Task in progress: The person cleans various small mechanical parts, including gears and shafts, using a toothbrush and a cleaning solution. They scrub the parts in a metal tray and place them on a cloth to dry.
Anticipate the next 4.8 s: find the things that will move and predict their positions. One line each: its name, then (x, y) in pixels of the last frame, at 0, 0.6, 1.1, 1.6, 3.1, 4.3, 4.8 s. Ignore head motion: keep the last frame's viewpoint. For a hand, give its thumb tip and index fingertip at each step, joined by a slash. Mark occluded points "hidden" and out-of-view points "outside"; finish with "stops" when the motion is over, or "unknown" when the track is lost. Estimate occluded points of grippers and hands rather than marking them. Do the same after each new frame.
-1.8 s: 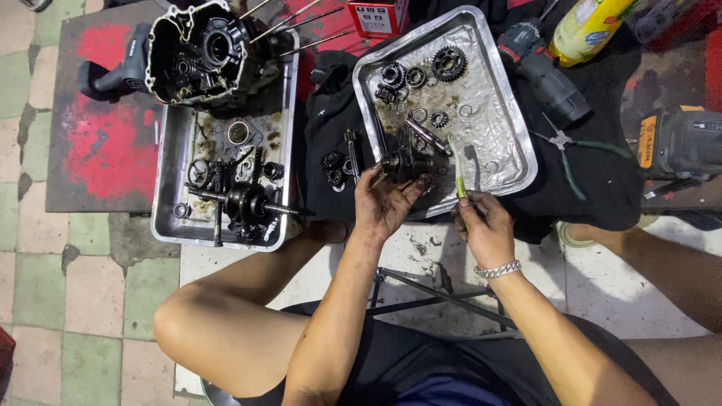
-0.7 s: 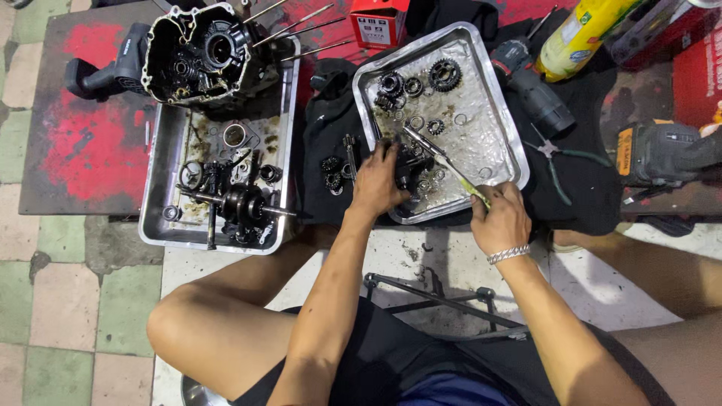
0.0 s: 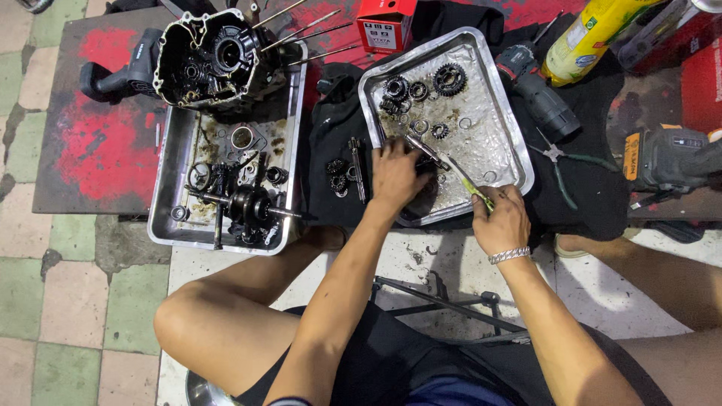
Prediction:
green and white toothbrush: (469, 184) (468, 180) (469, 182) (478, 175) (431, 192) (427, 204) (428, 207)
dark metal gear shift drum: (420, 169) (422, 166) (420, 162) (421, 171) (409, 180) (403, 185) (404, 187)
left hand: (425, 180)/(417, 157) (408, 184)/(404, 162) (411, 176)/(404, 165) (408, 174)/(406, 171) (398, 189)/(395, 178) stops
right hand: (477, 197)/(479, 190) (478, 193)/(480, 187) (477, 194)/(482, 188) (486, 190)/(491, 182) (443, 215)/(444, 201) (437, 226)/(440, 220) (433, 230)/(438, 221)

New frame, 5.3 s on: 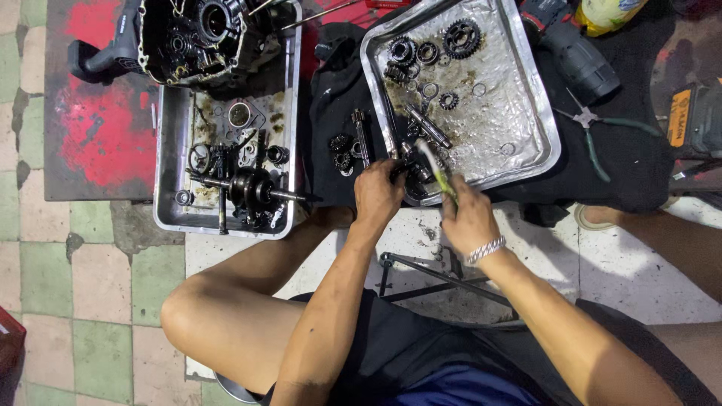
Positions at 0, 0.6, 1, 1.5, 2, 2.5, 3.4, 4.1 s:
green and white toothbrush: (439, 174) (447, 171) (442, 158) (490, 167) (495, 170) (477, 168) (472, 164) (496, 162)
dark metal gear shift drum: (411, 170) (415, 171) (419, 172) (422, 166) (441, 157) (437, 161) (440, 162) (447, 159)
left hand: (400, 176)/(398, 165) (400, 175)/(401, 162) (399, 167)/(414, 153) (429, 174)/(418, 155) (441, 175)/(424, 138) (442, 174)/(436, 145) stops
right hand: (448, 199)/(451, 184) (464, 192)/(466, 174) (469, 175)/(464, 159) (505, 184)/(509, 165) (507, 187)/(509, 170) (496, 196)/(497, 179) (486, 193)/(486, 172) (503, 181)/(508, 165)

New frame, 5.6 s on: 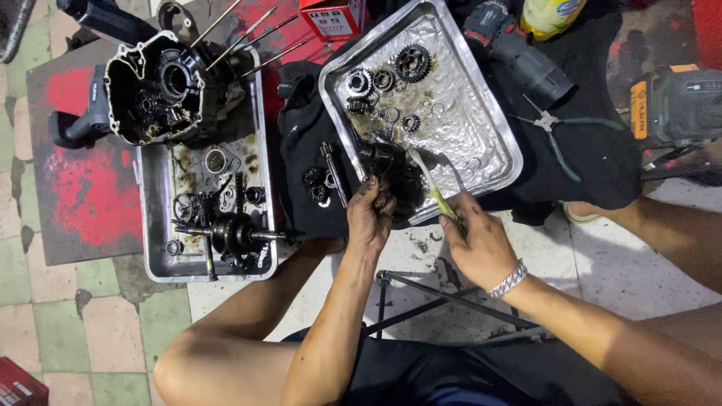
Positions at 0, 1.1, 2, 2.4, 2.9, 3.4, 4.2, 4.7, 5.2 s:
green and white toothbrush: (434, 189) (441, 199) (461, 156) (462, 156) (480, 158) (476, 162) (479, 162) (467, 162) (438, 177)
dark metal gear shift drum: (386, 167) (396, 167) (431, 178) (432, 177) (451, 173) (447, 177) (449, 174) (442, 176) (419, 190)
left hand: (373, 179)/(378, 184) (387, 181)/(389, 185) (405, 206)/(398, 184) (409, 206)/(403, 184) (370, 180)/(362, 169) (376, 173)/(362, 161) (354, 207)/(345, 189) (359, 207)/(345, 187) (407, 226)/(394, 198)
right hand: (444, 216)/(450, 206) (449, 229)/(457, 218) (458, 174)/(443, 169) (461, 176)/(443, 164) (473, 169)/(469, 174) (471, 174)/(464, 176) (471, 172)/(467, 177) (464, 183)/(458, 183) (436, 208)/(429, 187)

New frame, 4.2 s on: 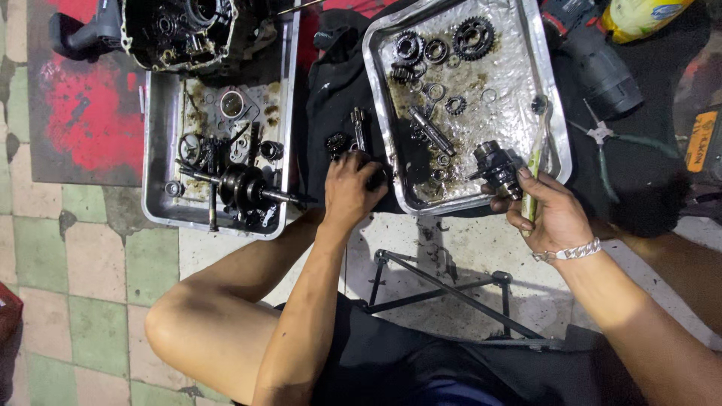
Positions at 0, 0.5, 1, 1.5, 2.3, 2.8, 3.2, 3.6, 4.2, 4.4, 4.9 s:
green and white toothbrush: (535, 164) (522, 161) (490, 172) (473, 192) (481, 184) (484, 183) (487, 176) (489, 167) (461, 134) (468, 130) (482, 165)
dark metal gear shift drum: (498, 170) (490, 171) (468, 182) (459, 212) (435, 202) (434, 199) (422, 193) (420, 191) (418, 191) (420, 192) (434, 192)
ring-shaped metal shift fork: hidden hidden hidden hidden (439, 218) (442, 217) (469, 213) (474, 207) (461, 164) (459, 165) (436, 166)
left hand: (384, 185)/(379, 164) (396, 187)/(383, 162) (451, 218)/(440, 186) (436, 209)/(439, 189) (419, 191)/(417, 184) (411, 185)/(412, 183) (396, 177)/(407, 179) (390, 177)/(406, 179) (395, 181)/(404, 180) (398, 183)/(407, 182) (410, 194)/(414, 175)
right hand: (524, 173)/(517, 177) (514, 183)/(505, 182) (480, 204)/(475, 180) (478, 224)/(458, 206) (469, 220)/(469, 209) (470, 216)/(469, 206) (501, 196)/(478, 201) (509, 188)/(482, 193) (459, 157)/(488, 152) (461, 157)/(493, 142) (473, 191)/(458, 200)

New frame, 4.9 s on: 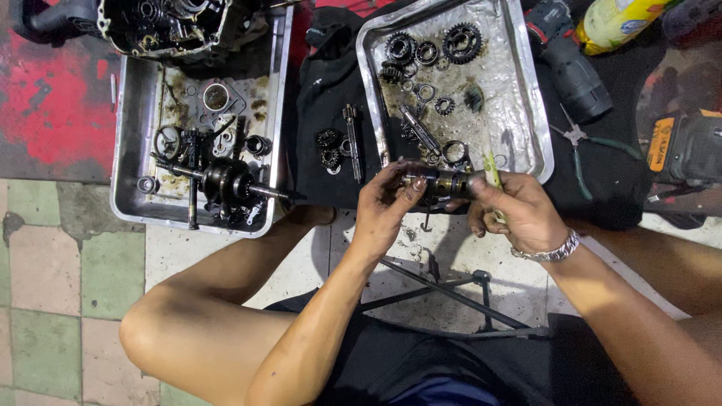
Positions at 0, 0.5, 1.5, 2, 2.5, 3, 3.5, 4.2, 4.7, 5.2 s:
green and white toothbrush: (489, 158) (498, 162) (492, 166) (489, 173) (495, 167) (529, 150) (518, 154) (528, 153) (528, 154) (523, 157)
dark metal gear shift drum: (442, 184) (449, 192) (449, 191) (450, 195) (452, 189) (484, 165) (482, 179) stops
left hand: (421, 185)/(422, 167) (428, 194)/(426, 179) (433, 197)/(429, 179) (440, 206)/(431, 179) (415, 189)/(417, 178) (376, 180)/(372, 165) (381, 180)/(377, 168) (398, 172)/(401, 150) (398, 170)/(399, 150) (374, 180)/(373, 166)
right hand: (481, 183)/(463, 193) (484, 195)/(467, 193) (487, 181)/(475, 193) (485, 186)/(476, 200) (485, 181)/(474, 194) (520, 164)/(507, 179) (520, 178)/(499, 188) (528, 173)/(512, 190) (528, 172)/(506, 187) (522, 176)/(501, 191)

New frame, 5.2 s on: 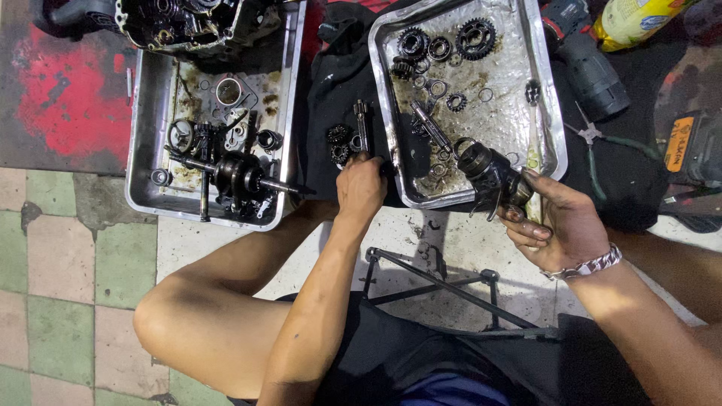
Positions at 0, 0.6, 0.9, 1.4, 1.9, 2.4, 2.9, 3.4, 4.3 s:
green and white toothbrush: (534, 156) (526, 156) (513, 168) (509, 174) (483, 156) (474, 133) stops
dark metal gear shift drum: (493, 176) (490, 179) (482, 186) (470, 192) (424, 201) (408, 181) (402, 180) (427, 185) (429, 186)
ring-shaped metal shift fork: (465, 147) (465, 147) (465, 147) (465, 147) (465, 147) (465, 147) (464, 151) (458, 186) (458, 186)
left hand: (380, 176)/(381, 162) (444, 187)/(439, 148) (457, 196)/(454, 153) (444, 184)/(443, 162) (414, 189)/(412, 190) (388, 169)/(385, 173) (378, 166)/(388, 173) (399, 176)/(402, 174) (410, 186)/(408, 171)
right hand: (532, 176)/(510, 190) (528, 181)/(505, 195) (517, 183)/(492, 202) (505, 189)/(488, 208) (498, 177)/(506, 181) (466, 167)/(480, 134) (459, 165)/(471, 132) (478, 185)/(467, 158) (466, 202)/(466, 161)

